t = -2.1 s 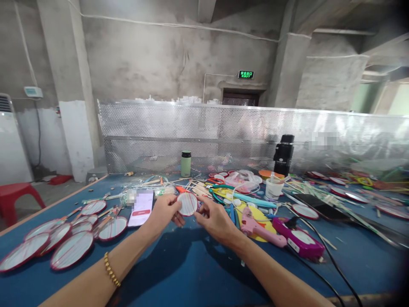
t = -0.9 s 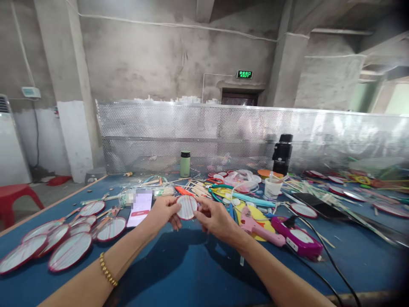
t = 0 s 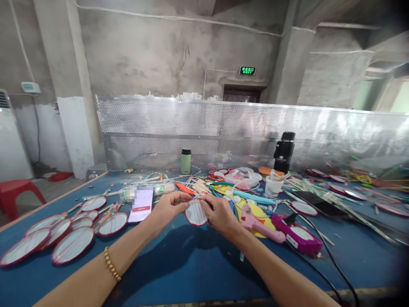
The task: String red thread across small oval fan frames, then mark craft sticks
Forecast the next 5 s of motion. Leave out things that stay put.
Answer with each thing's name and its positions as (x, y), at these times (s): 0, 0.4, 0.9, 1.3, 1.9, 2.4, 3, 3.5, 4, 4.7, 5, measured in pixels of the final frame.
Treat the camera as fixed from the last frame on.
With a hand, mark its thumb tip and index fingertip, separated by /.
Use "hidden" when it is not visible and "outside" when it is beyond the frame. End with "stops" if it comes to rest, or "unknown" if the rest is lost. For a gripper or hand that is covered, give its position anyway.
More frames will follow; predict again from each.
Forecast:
small red-rimmed oval fan frame: (196, 211) (196, 212) (195, 212) (195, 213) (200, 203) (200, 204) stops
left hand: (192, 205)/(193, 200) (192, 203)/(192, 201) (193, 202)/(190, 201) (190, 204)/(189, 202) (199, 215)/(194, 198) (197, 219)/(197, 198) (196, 218)/(197, 199) (196, 218)/(198, 200) (196, 219)/(198, 200) (203, 217)/(200, 203) (201, 217)/(201, 206)
right hand: (201, 201)/(195, 205) (201, 201)/(194, 205) (200, 201)/(193, 204) (200, 201)/(193, 204) (209, 196)/(204, 199) (208, 197)/(204, 202) (209, 197)/(205, 205) (208, 197)/(203, 203) stops

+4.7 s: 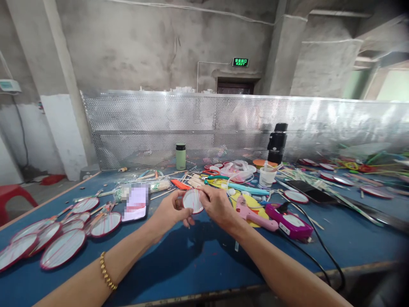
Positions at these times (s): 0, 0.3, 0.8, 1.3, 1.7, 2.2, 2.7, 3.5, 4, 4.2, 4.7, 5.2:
small red-rimmed oval fan frame: (193, 201) (193, 201) (193, 201) (192, 201) (192, 202) (193, 201) (194, 201) (193, 214) (193, 217) (193, 217) (193, 217) (183, 194)
left hand: (196, 211)/(194, 198) (195, 211)/(195, 200) (194, 213)/(196, 202) (191, 215)/(195, 204) (190, 215)/(196, 204) (192, 217)/(198, 202) (196, 216)/(197, 204) (186, 205)/(181, 215) (185, 207)/(181, 218) (186, 207)/(182, 218) (186, 207)/(181, 218) (179, 192)/(176, 202)
right hand: (202, 192)/(197, 197) (200, 192)/(195, 197) (200, 192)/(195, 198) (198, 193)/(194, 197) (198, 193)/(193, 197) (199, 193)/(195, 198) (200, 192)/(194, 197) (196, 200)/(193, 205) (194, 202)/(194, 206) (193, 201)/(192, 205) (192, 201)/(193, 206) (196, 193)/(194, 196)

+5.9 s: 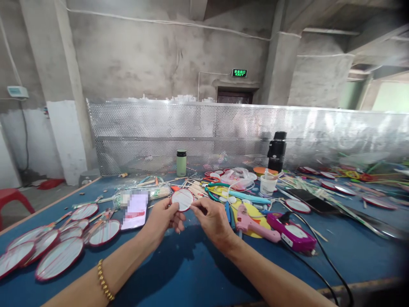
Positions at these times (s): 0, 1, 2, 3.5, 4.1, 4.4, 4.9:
right hand: (192, 206)/(191, 209) (192, 205)/(190, 209) (193, 203)/(191, 205) (190, 202)/(189, 207) (194, 208)/(188, 196) (193, 212)/(184, 197) (193, 211)/(184, 199)

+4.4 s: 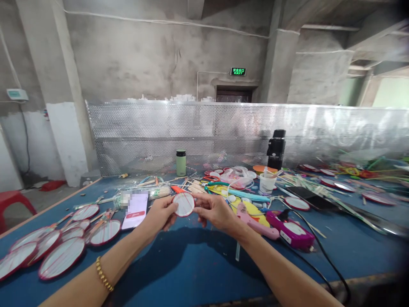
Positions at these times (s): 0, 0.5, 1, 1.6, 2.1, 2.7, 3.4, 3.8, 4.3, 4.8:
small red-rimmed oval fan frame: (183, 205) (184, 206) (184, 206) (184, 206) (191, 217) (192, 222) (192, 226) stops
left hand: (181, 204)/(180, 212) (184, 205)/(181, 212) (184, 204)/(181, 213) (184, 205)/(181, 214) (189, 213)/(184, 221) (188, 216)/(185, 225) (186, 220)/(184, 228) stops
right hand: (192, 211)/(184, 196) (192, 210)/(183, 198) (191, 212)/(183, 198) (193, 212)/(183, 199) (197, 201)/(193, 199) (196, 208)/(196, 217) (196, 210)/(199, 218) (196, 211)/(196, 214) stops

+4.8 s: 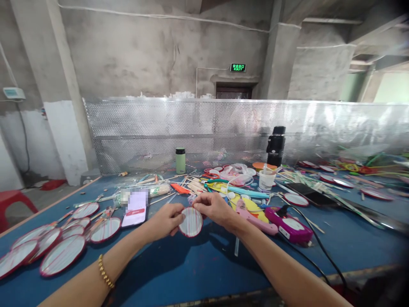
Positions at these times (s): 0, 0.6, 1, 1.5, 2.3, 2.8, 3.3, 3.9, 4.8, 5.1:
right hand: (195, 208)/(193, 210) (195, 211)/(193, 212) (196, 211)/(192, 212) (195, 211)/(190, 212) (197, 211)/(197, 216) (197, 213)/(198, 214) (197, 212)/(198, 212) (197, 214)/(197, 213) (193, 203)/(198, 209) (191, 216)/(194, 211)

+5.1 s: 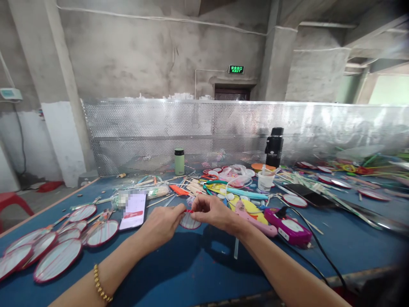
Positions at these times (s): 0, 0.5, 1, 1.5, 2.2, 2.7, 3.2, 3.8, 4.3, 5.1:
small red-rimmed oval fan frame: (190, 219) (189, 219) (189, 220) (189, 219) (189, 224) (190, 227) stops
left hand: (182, 214)/(182, 218) (182, 213)/(181, 219) (182, 214)/(180, 220) (181, 213)/(180, 219) (183, 218)/(180, 226) (186, 221)/(180, 228) stops
right hand: (190, 218)/(193, 213) (189, 215)/(194, 214) (188, 215)/(191, 215) (188, 213)/(192, 211) (193, 209)/(186, 212) stops

